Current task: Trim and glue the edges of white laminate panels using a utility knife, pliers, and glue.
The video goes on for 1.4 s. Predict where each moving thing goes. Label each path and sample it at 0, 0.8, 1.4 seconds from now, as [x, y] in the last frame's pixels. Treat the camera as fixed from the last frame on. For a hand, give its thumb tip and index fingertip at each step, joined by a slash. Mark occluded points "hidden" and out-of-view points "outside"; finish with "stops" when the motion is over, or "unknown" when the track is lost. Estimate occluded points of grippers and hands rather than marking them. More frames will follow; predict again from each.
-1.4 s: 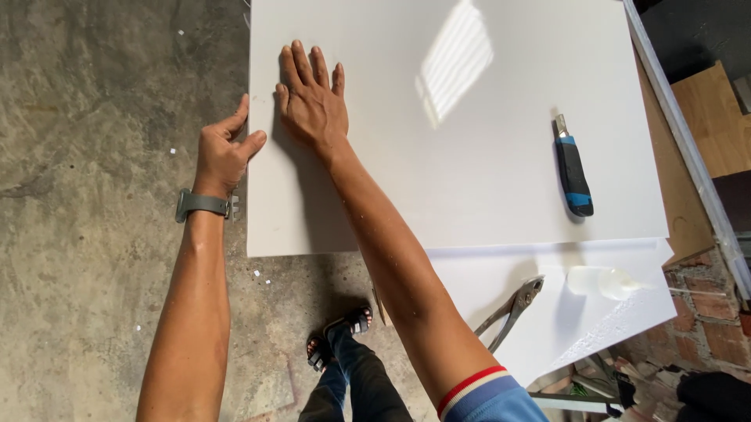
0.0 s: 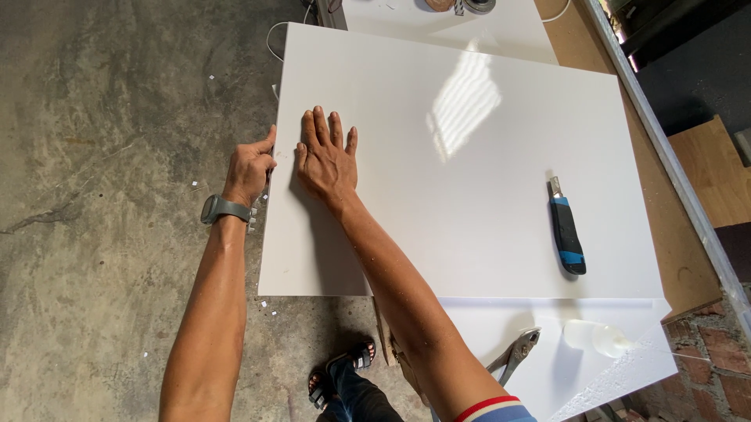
left hand: [271, 160]/[273, 128] [288, 170]/[275, 142] [298, 159]/[275, 115]

